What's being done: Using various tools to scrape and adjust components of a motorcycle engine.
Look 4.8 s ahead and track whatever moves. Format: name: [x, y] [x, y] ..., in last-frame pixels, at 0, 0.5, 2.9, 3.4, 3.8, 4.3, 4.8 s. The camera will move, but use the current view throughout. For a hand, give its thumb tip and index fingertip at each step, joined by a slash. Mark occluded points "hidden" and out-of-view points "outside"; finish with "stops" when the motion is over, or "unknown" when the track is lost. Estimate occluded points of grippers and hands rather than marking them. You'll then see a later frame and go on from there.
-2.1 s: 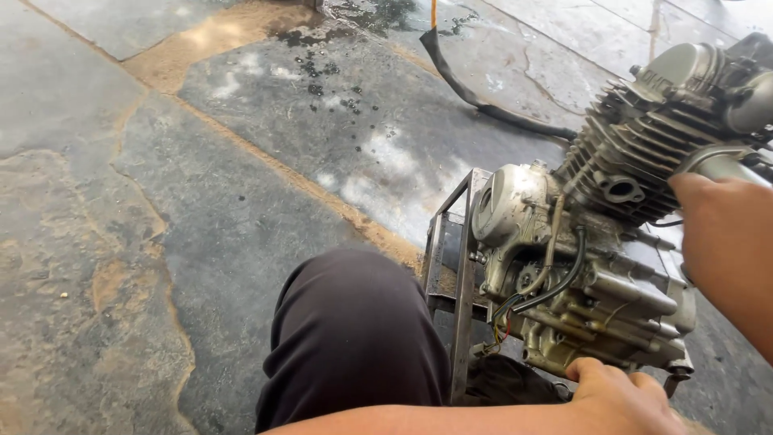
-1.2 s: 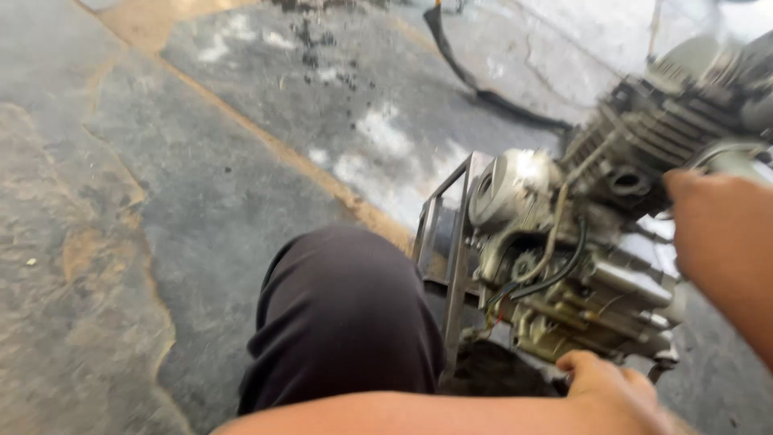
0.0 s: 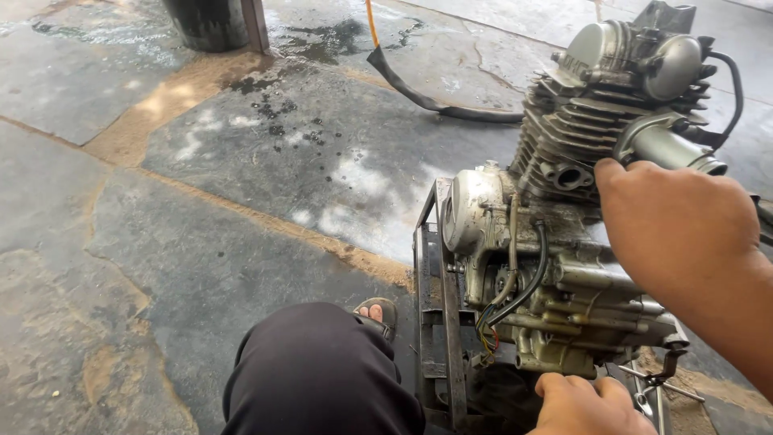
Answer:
flat metal scraper blade: hidden hidden [602, 264] [592, 279] [590, 280] [678, 323] outside
left hand: outside/[621, 426] outside [607, 278]/[593, 290] [605, 286]/[595, 293] [605, 286]/[591, 296] [706, 339]/[691, 332] outside
right hand: [637, 203]/[637, 199] [605, 204]/[589, 194] unknown

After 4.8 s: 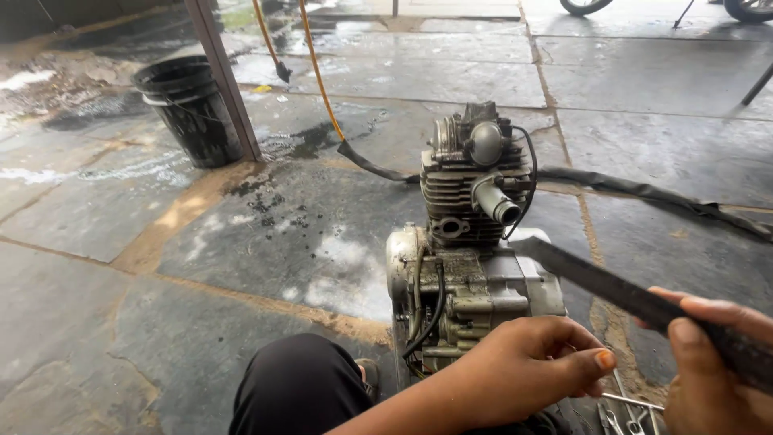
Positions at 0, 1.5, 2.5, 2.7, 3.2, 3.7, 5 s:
flat metal scraper blade: [652, 312] [519, 141] [465, 222] [466, 236] [464, 224] [496, 240] [487, 166]
left hand: [606, 357]/[598, 365] [435, 200]/[422, 168] [423, 202]/[417, 178] [421, 202]/[413, 179] [421, 203]/[415, 181] [425, 199]/[419, 180] [424, 206]/[417, 187]
right hand: [688, 329]/[697, 317] [511, 138]/[523, 123] [464, 257]/[475, 256] [466, 261]/[479, 260] [461, 248]/[476, 245] [505, 270]/[510, 260] [482, 171]/[488, 165]

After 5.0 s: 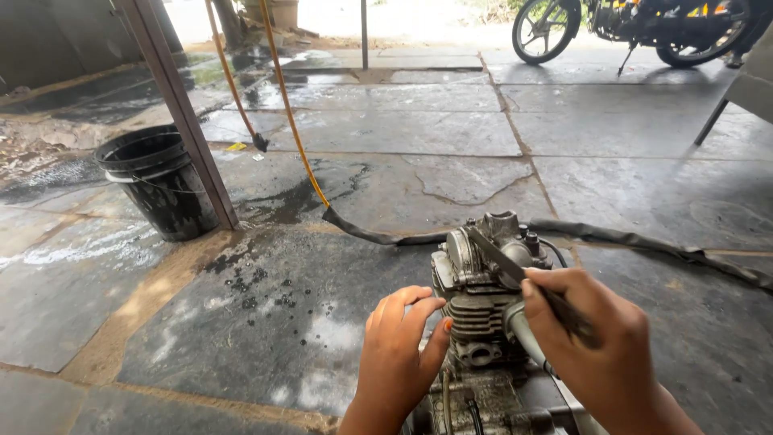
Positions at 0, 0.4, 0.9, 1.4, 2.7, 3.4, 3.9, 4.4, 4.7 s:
flat metal scraper blade: [533, 285] [544, 234] [521, 221] [522, 255] [546, 279] [468, 323] [484, 339] [527, 256] [511, 258]
left hand: [450, 324]/[439, 301] [445, 321]/[436, 298] [443, 322]/[434, 299] [445, 324]/[436, 302] [452, 337]/[441, 316] [447, 305]/[442, 299] [491, 307]/[442, 280] [478, 308]/[453, 269] [471, 308]/[454, 285]
right hand: [527, 293]/[533, 283] [526, 245]/[526, 238] [521, 212]/[513, 216] [519, 249]/[516, 244] [542, 282]/[531, 267] [467, 357]/[472, 337] [520, 400]/[510, 362] [544, 300]/[544, 254] [518, 292]/[522, 255]

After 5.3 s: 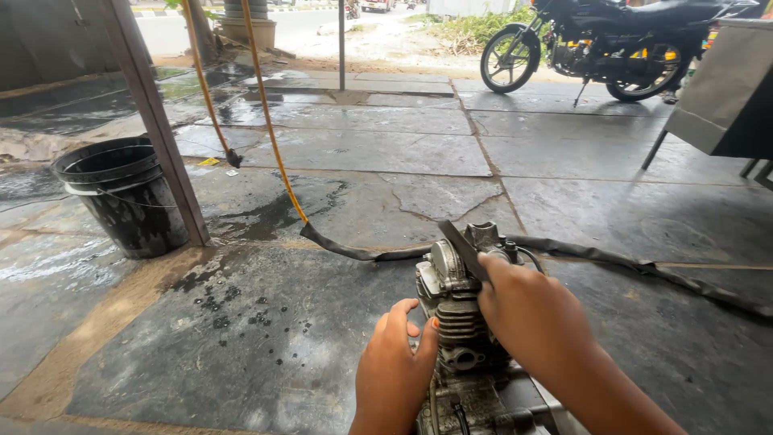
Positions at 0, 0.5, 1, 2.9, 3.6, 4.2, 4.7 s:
flat metal scraper blade: [476, 263] [501, 263] [745, 382] hidden [577, 323] [553, 327] [556, 329]
left hand: [436, 322]/[412, 299] [418, 322]/[396, 299] [423, 329]/[401, 303] [370, 164]/[353, 165] [442, 182]/[417, 187] [453, 200]/[435, 200] [440, 196]/[420, 200]
right hand: [487, 288]/[487, 265] [518, 300]/[516, 262] [693, 422]/[692, 410] [526, 393]/[494, 340] [550, 337]/[548, 322] [515, 344]/[517, 331] [519, 349]/[516, 337]

